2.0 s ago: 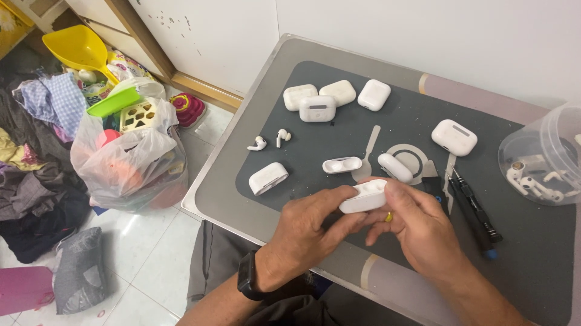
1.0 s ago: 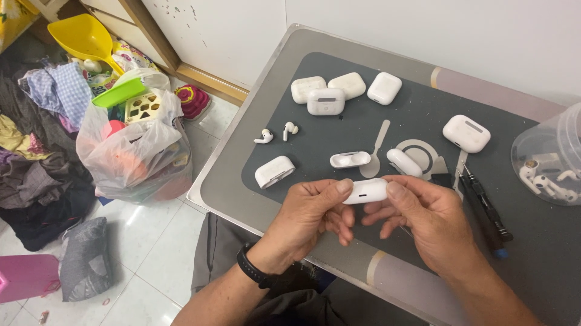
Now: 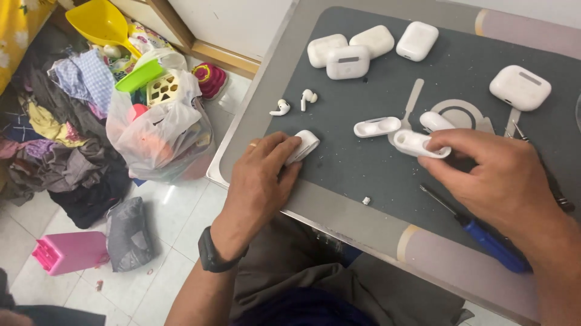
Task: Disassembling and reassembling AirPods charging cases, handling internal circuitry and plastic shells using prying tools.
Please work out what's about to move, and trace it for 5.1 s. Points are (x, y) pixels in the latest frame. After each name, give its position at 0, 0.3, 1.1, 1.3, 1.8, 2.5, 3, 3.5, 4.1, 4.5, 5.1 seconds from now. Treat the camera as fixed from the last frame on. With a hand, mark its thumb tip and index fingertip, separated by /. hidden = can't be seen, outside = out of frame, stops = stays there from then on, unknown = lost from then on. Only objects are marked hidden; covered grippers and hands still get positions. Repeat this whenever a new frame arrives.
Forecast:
white lidless AirPods case shell: (421, 145) (424, 148) (425, 134) stops
scuffed white lidless AirPods case: (302, 147) (305, 152) (384, 176) (378, 173) (376, 171) (375, 175) (329, 153) (308, 153) stops
left hand: (294, 161)/(298, 143) (300, 161)/(301, 147) (379, 187)/(386, 158) (368, 182)/(376, 160) (360, 153)/(372, 181) (363, 148)/(374, 190) (320, 150)/(325, 149) (304, 158)/(292, 141) (369, 196)/(367, 185) (371, 201)/(372, 187) (367, 200)/(373, 184)
right hand: (428, 160)/(431, 147) (429, 163)/(434, 150) (391, 186)/(397, 151) (396, 190)/(398, 148) (396, 181)/(393, 154) (397, 178)/(395, 162) (375, 203)/(378, 180) (368, 205)/(368, 202) (381, 192)/(369, 197) (379, 201)/(372, 211) (378, 197)/(376, 218)

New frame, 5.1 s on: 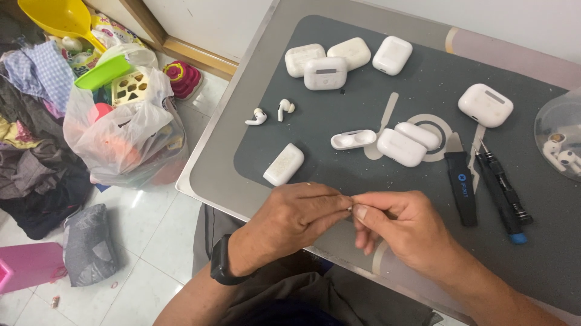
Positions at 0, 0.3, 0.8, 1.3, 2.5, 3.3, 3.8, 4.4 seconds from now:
tiny metal hinge piece: (350, 208) (351, 209) (353, 209) (353, 206) (361, 195) (360, 193) (358, 203) (359, 200)
left hand: (346, 216)/(351, 200) (349, 217)/(356, 198) (349, 215)/(350, 201) (346, 212)/(348, 200) (356, 200)/(361, 197) (354, 199)/(360, 195) (356, 210)/(364, 194) (357, 206)/(360, 192)
right hand: (356, 210)/(354, 231) (355, 207)/(359, 233) (357, 206)/(361, 239) (357, 212)/(340, 220) (365, 201)/(358, 221) (366, 199)/(368, 225) (368, 201)/(366, 228) (366, 202)/(365, 229)

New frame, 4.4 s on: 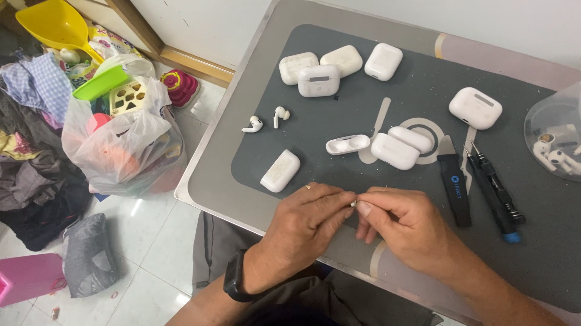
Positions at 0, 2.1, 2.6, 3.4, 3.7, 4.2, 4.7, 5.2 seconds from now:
white lidless AirPods case shell: (395, 152) (395, 152) (393, 152) (369, 184) (355, 193) (346, 190) (315, 196) (307, 203)
scuffed white lidless AirPods case: (281, 171) (282, 164) (276, 161) (261, 159) stops
left hand: (351, 209)/(354, 195) (283, 179)/(283, 151) (273, 170)/(279, 139) (356, 211)/(346, 164) (349, 200)/(353, 177) (339, 200)/(344, 178) (317, 198)/(319, 167) (308, 181)/(328, 172)
right hand: (360, 205)/(360, 232) (483, 237)/(480, 206) (401, 174)/(404, 145) (384, 194)/(383, 177) (364, 210)/(358, 168) (360, 224)/(373, 181) (437, 249)/(448, 238) (467, 216)/(479, 197)

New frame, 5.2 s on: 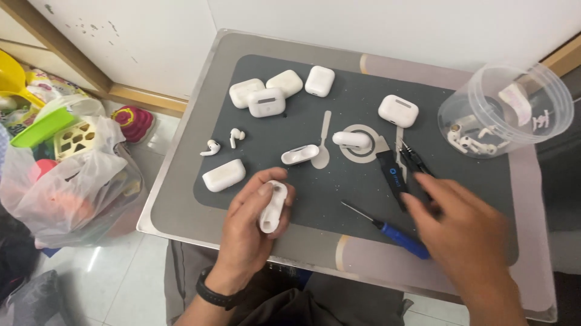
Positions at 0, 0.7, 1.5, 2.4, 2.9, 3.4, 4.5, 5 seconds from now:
white lidless AirPods case shell: (272, 206) (270, 209) (281, 215) (278, 201) (285, 209) (287, 212) (280, 205) (296, 215)
black iFixit prying blade: (392, 174) (318, 233) (320, 239) (307, 233) (317, 232) (319, 235) (308, 241) (322, 234)
left hand: (271, 185)/(287, 176) (261, 178)/(280, 182) (285, 195)/(294, 201) (269, 168)/(288, 180) (280, 180)/(295, 182) (283, 181)/(302, 192) (282, 175)/(292, 192) (296, 183)/(311, 194)
right hand: (409, 197)/(415, 179) (344, 237)/(335, 210) (338, 251)/(326, 219) (326, 233)/(314, 225) (333, 234)/(324, 214) (327, 242)/(317, 224) (320, 237)/(309, 248) (331, 242)/(331, 215)

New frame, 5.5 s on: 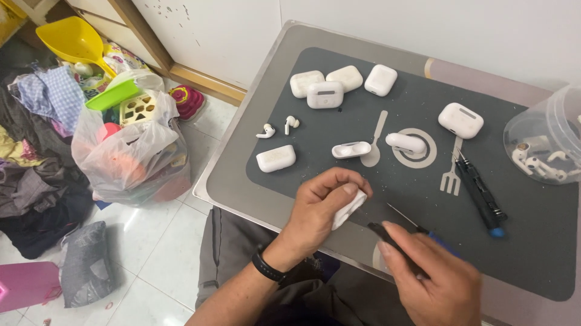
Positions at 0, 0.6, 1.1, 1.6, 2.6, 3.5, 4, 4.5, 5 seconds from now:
white lidless AirPods case shell: (349, 209) (342, 193) (333, 205) (335, 207) (337, 211) (328, 195) (342, 208) (341, 213) (338, 216)
black iFixit prying blade: (385, 236) (398, 221) (360, 235) (362, 235) (365, 241) (430, 186) stops
blue-handled screwdriver: (429, 236) (429, 236) (429, 236) (429, 236) (429, 236) (429, 236) (398, 251) (381, 256) (381, 260)
left hand: (355, 185)/(366, 186) (335, 162)/(360, 194) (342, 168)/(360, 198) (343, 171)/(365, 192) (351, 172)/(357, 210) (331, 155)/(347, 183) (348, 166)/(366, 194) (351, 171)/(364, 197) (351, 176)/(357, 208)
right hand: (386, 240)/(387, 227) (400, 240)/(382, 227) (365, 246)/(355, 233) (368, 245)/(355, 235) (364, 237)/(349, 256) (422, 204)/(433, 187) (388, 256)/(377, 223) (380, 261)/(368, 229) (376, 258)/(362, 231)

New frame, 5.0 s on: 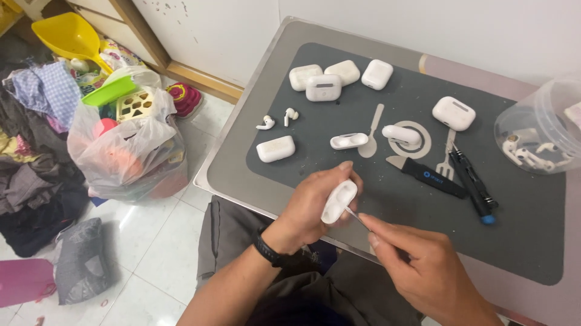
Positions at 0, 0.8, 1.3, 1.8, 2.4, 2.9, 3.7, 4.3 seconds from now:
white lidless AirPods case shell: (339, 202) (348, 210) (350, 182) (336, 154) (306, 177) (306, 178) (293, 181) (289, 173)
blue-handled screwdriver: (382, 239) (401, 239) (385, 218) (413, 201) (441, 222) stops
white case insert with circuitry: hidden (352, 212) (357, 184) (352, 182) (350, 186) (376, 187) (377, 182) (378, 178)
small white plastic clip: hidden hidden hidden hidden (338, 175) (338, 175) (331, 172) (315, 192)
left hand: (352, 163)/(357, 194) (370, 173)/(369, 208) (357, 145)/(359, 176) (351, 152)/(343, 143) (316, 156)/(310, 152) (308, 184)/(309, 166) (286, 195)/(286, 172) (281, 185)/(293, 161)
right hand: (375, 242)/(362, 217) (387, 242)/(366, 225) (379, 217)/(366, 206) (408, 211)/(400, 183) (342, 207)/(354, 166) (370, 193)/(376, 169) (342, 170)/(348, 185) (334, 193)/(327, 184)

